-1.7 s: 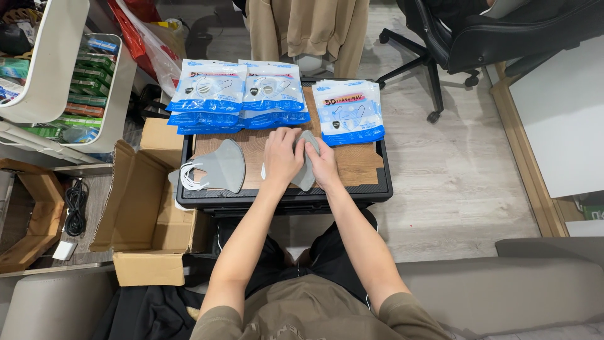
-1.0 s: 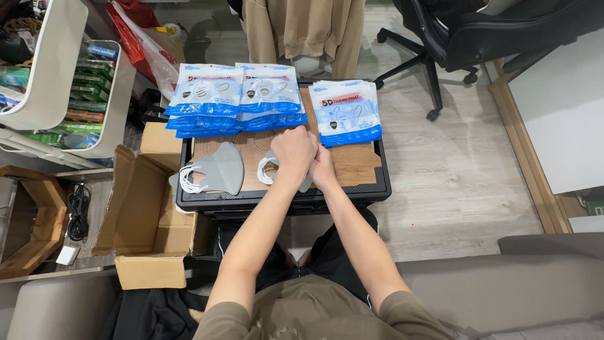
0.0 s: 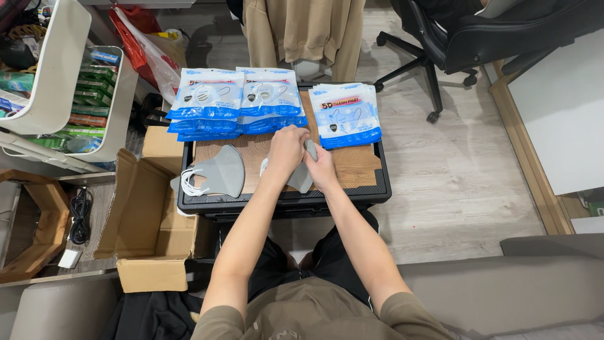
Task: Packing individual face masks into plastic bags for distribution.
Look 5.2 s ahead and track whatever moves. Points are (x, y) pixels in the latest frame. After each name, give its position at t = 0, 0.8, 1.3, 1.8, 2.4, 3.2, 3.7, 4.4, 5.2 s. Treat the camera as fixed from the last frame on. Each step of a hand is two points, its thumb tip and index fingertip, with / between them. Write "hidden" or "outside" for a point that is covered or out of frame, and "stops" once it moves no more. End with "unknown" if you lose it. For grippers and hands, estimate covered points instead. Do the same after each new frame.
stack of gray face masks: (301, 172) (292, 164) (290, 164) (292, 165) (294, 166) (301, 168) (302, 167) (303, 166) (294, 163)
gray face mask: (220, 172) (220, 172) (229, 171) (229, 171) (251, 162) (301, 162) (302, 163) (302, 162) hidden
left hand: (307, 134)/(308, 135) (236, 143)/(232, 138) (229, 155)/(219, 152) (222, 156)/(220, 158) (240, 144)/(243, 144) (298, 142)/(294, 143) (299, 142)/(296, 144) (301, 141)/(297, 142) (248, 138)/(248, 139)
right hand: (302, 148)/(298, 146) (302, 147)/(299, 147) (300, 146)/(298, 148) (301, 146)/(298, 147) (302, 147)/(299, 145) (315, 142)/(304, 140) (304, 148)/(302, 143) stops

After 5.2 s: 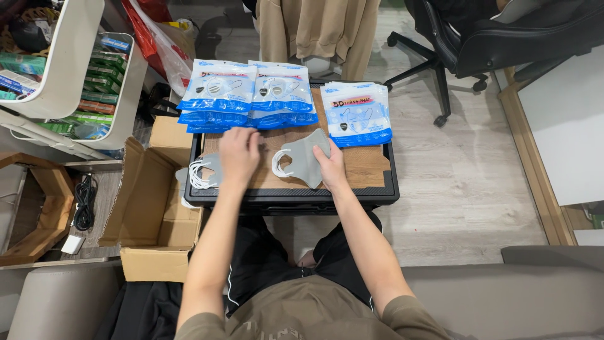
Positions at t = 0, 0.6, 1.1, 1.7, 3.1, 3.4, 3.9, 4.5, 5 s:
gray face mask: (215, 168) (236, 165) (237, 165) (255, 158) (318, 158) hidden hidden hidden hidden
left hand: (258, 132)/(258, 134) (237, 148)/(228, 146) (233, 150)/(228, 150) (241, 139)/(242, 140) (310, 138)/(306, 138) (282, 137)/(280, 139) (232, 151)/(227, 148) (236, 152)/(227, 149) (228, 150)/(226, 154)

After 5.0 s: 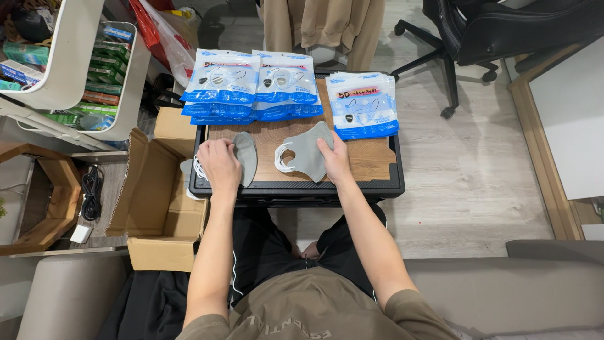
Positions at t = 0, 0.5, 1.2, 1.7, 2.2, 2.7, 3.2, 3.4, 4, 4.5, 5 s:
stack of gray face masks: (307, 153) (307, 152) (317, 157) (318, 157) (317, 155) (300, 149) (304, 163) (313, 172) (308, 168) (307, 163) (352, 153)
gray face mask: (243, 159) (255, 150) (319, 152) (321, 153) (321, 152) hidden hidden hidden hidden hidden hidden
blue and white plastic mask bag: (362, 106) (362, 106) (362, 106) (362, 106) (362, 106) (361, 103) (356, 112) (309, 131) (277, 123) (274, 127) (271, 137)
left hand: (231, 143)/(229, 147) (232, 134)/(238, 140) (311, 130)/(309, 135) (315, 129)/(307, 135) (315, 130)/(307, 129) (361, 134)/(360, 126) (332, 114)/(341, 115) (267, 120)/(283, 120) (323, 134)/(301, 114) (296, 144)/(290, 123) (289, 143)/(288, 139)
right hand: (319, 137)/(317, 135) (320, 137)/(317, 134) (329, 134)/(318, 131) (319, 139)/(317, 135) (316, 142)/(315, 136) (324, 139)/(326, 129) (317, 138)/(319, 125) (315, 144)/(316, 130) (311, 149)/(309, 134) (303, 163)/(306, 139) (355, 155)/(359, 141)

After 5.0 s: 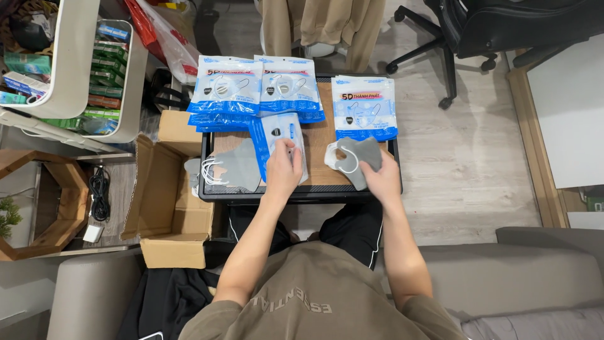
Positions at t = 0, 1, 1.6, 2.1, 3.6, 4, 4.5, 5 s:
stack of gray face masks: (357, 161) (341, 169) (352, 172) hidden hidden hidden hidden hidden
blue and white plastic mask bag: (278, 146) (309, 140) (325, 153) (335, 165) (311, 189) (312, 192) (314, 195) (316, 196)
left hand: (296, 151)/(295, 148) (320, 176)/(330, 142) (333, 182)/(340, 167) (350, 200)/(354, 189) (298, 168)/(302, 167) (303, 175)/(307, 174) (310, 180)/(313, 179) (313, 182)/(315, 185)
right hand: (360, 163)/(364, 148) (329, 167)/(340, 157) (329, 165)/(338, 161) (348, 166)/(347, 160) (332, 178)/(333, 177) (327, 184)/(330, 183) (318, 188)/(322, 183) (316, 184)/(321, 187)

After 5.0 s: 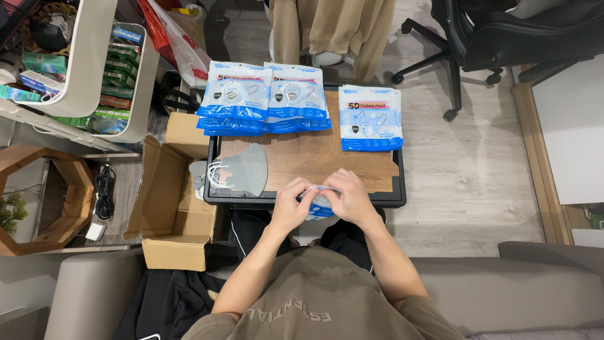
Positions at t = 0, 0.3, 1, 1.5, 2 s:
blue and white plastic mask bag: (320, 203) (317, 203) (310, 199) stops
left hand: (317, 189)/(319, 192) (314, 188)/(313, 188) (299, 181)/(300, 181) (306, 187)/(306, 188) (289, 182)/(295, 188)
right hand: (320, 191)/(325, 194) (319, 191)/(321, 189) (318, 190)/(321, 187) (318, 189)/(323, 191) (335, 185)/(340, 189)

